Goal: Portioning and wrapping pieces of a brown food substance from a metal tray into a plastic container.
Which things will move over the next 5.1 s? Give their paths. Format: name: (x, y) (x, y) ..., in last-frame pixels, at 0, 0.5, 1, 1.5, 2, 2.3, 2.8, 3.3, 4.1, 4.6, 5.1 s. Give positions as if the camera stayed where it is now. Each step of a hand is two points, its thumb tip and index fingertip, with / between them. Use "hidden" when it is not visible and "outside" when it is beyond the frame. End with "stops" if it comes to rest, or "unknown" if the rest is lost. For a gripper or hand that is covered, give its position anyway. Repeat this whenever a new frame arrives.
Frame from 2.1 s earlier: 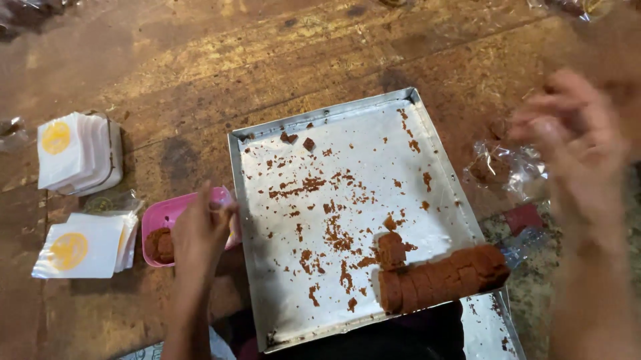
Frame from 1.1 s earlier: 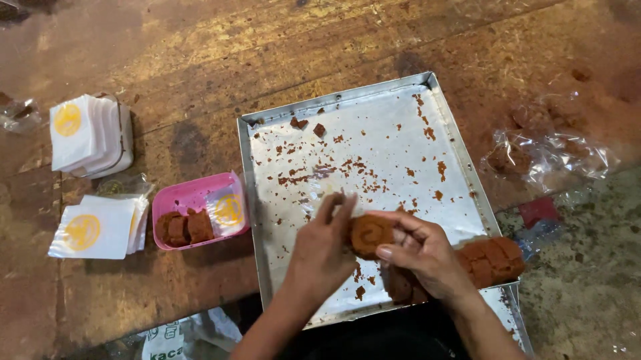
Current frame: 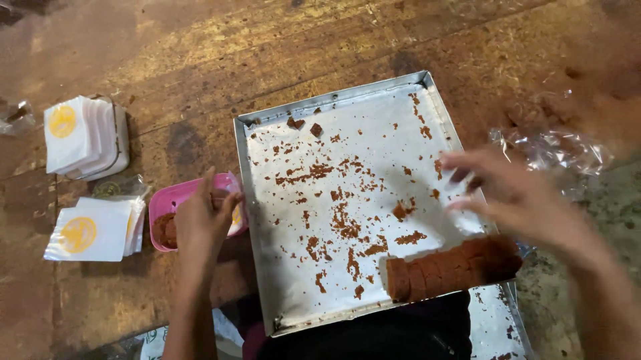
brown cake slice: (398, 280) (394, 221) (377, 220) (388, 222) hidden hidden hidden hidden hidden hidden hidden
brown cake slice: (416, 279) (416, 279) (416, 279) (416, 279) (416, 279) (396, 241) (375, 209) (380, 214) hidden hidden hidden
brown cake slice: (432, 276) (432, 276) (432, 276) (432, 276) (432, 276) (432, 276) hidden hidden (413, 247) (375, 210) (381, 215)
clear plastic wrapper: (230, 200) (233, 191) (355, 196) (382, 207) hidden hidden hidden hidden hidden hidden hidden
clear plastic wrapper: hidden hidden hidden hidden (227, 195) (221, 206) (352, 203) (375, 204) hidden hidden hidden
clear plastic wrapper: hidden hidden hidden hidden hidden hidden hidden hidden (222, 210) (351, 198) (376, 204)
left hand: (234, 194)/(214, 168) (246, 219)/(248, 189) (380, 242)/(368, 191) (384, 250)/(405, 218) (235, 201)/(221, 172) (228, 200)/(221, 196) (355, 234)/(361, 191) (383, 245)/(398, 225) (226, 206)/(219, 196) (351, 230)/(362, 186) (376, 247)/(391, 221)
right hand: (459, 211)/(442, 166) (397, 248)/(391, 195) (376, 247)/(385, 200) (378, 224)/(379, 188) (437, 267)/(407, 231) (395, 243)/(395, 237) (370, 231)/(390, 202) (368, 230)/(366, 190) (407, 254)/(402, 251) (366, 240)/(388, 197) (381, 218)/(374, 215)

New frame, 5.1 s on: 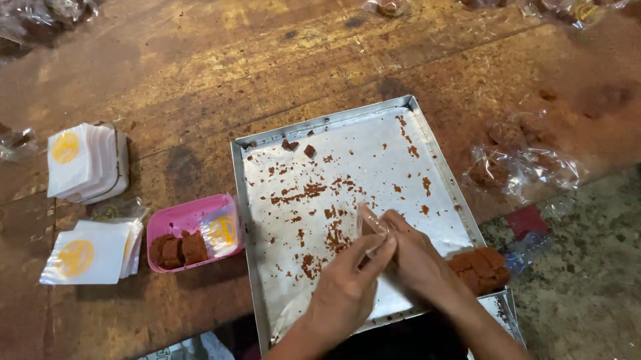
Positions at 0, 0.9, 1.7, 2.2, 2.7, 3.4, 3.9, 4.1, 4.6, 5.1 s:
brown cake slice: hidden (418, 242) (415, 226) (371, 238) (382, 247) hidden hidden hidden hidden hidden
brown cake slice: (447, 278) (447, 278) (447, 278) (447, 278) (444, 272) (441, 264) (373, 234) (373, 229) (449, 211) hidden
clear plastic wrapper: hidden (220, 225) (224, 227) (357, 222) (379, 242) hidden hidden hidden hidden hidden
clear plastic wrapper: hidden hidden hidden hidden hidden (223, 225) (343, 218) (361, 218) (441, 208) hidden
left hand: (370, 261)/(383, 235) (224, 219)/(217, 214) (216, 239)/(227, 213) (352, 260)/(364, 213) (336, 245)/(347, 229) (227, 224)/(223, 215) (343, 244)/(353, 209) (358, 245)/(368, 205) (299, 231)/(306, 204) (228, 233)/(218, 223)
right hand: (374, 233)/(368, 231) (402, 250)/(400, 254) (424, 219)/(419, 208) (369, 259)/(376, 230) (397, 246)/(385, 231) (428, 278)/(423, 267) (378, 256)/(379, 208) (371, 248)/(379, 222) (456, 191)/(449, 200) (486, 283)/(439, 275)

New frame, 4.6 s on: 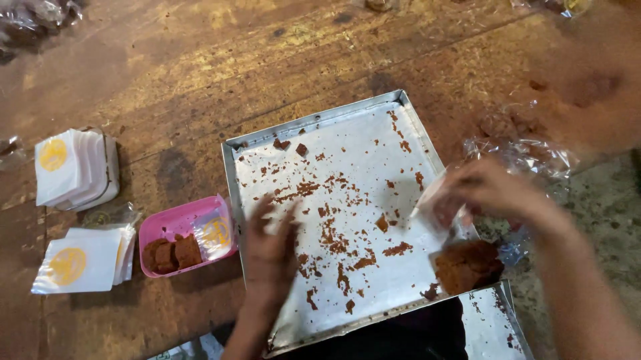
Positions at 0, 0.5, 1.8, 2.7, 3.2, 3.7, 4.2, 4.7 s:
brown cake slice: (454, 270) (455, 276) (362, 219) (395, 232) hidden hidden hidden hidden
brown cake slice: (474, 266) (474, 266) (474, 266) (474, 266) (360, 211) (349, 246) (352, 226) (341, 222)
clear plastic wrapper: hidden (220, 214) (310, 197) (392, 231) hidden hidden hidden hidden
clear plastic wrapper: hidden hidden hidden hidden (215, 220) (279, 202) (333, 207) (333, 202)
left hand: (293, 232)/(299, 205) (222, 237)/(211, 227) (321, 232)/(328, 196) (303, 232)/(318, 212) (220, 221)/(216, 212) (286, 238)/(292, 203) (334, 244)/(343, 201) (343, 252)/(358, 229)
right hand: (448, 187)/(441, 196) (481, 277)/(434, 271) (373, 241)/(374, 196) (405, 211)/(395, 211) (353, 221)/(357, 195) (362, 271)/(337, 220) (361, 248)/(357, 224) (365, 249)/(345, 214)

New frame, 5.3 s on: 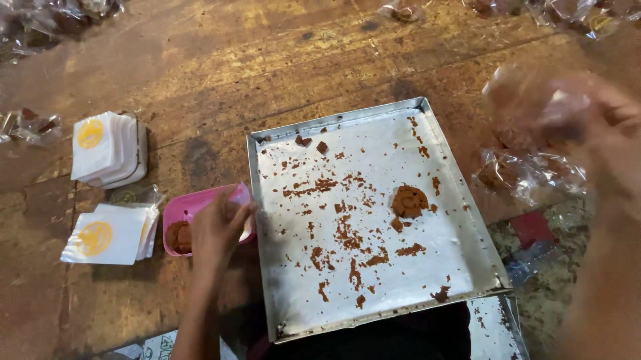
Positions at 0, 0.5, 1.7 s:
brown cake slice: (409, 202) (405, 215) (398, 226)
clear plastic wrapper: (240, 203) (238, 210) (377, 216)
left hand: (244, 204)/(237, 188) (234, 225)/(239, 202) (373, 247)/(385, 203)
right hand: (545, 134)/(542, 111) (408, 226)/(412, 203) (383, 240)/(398, 204)

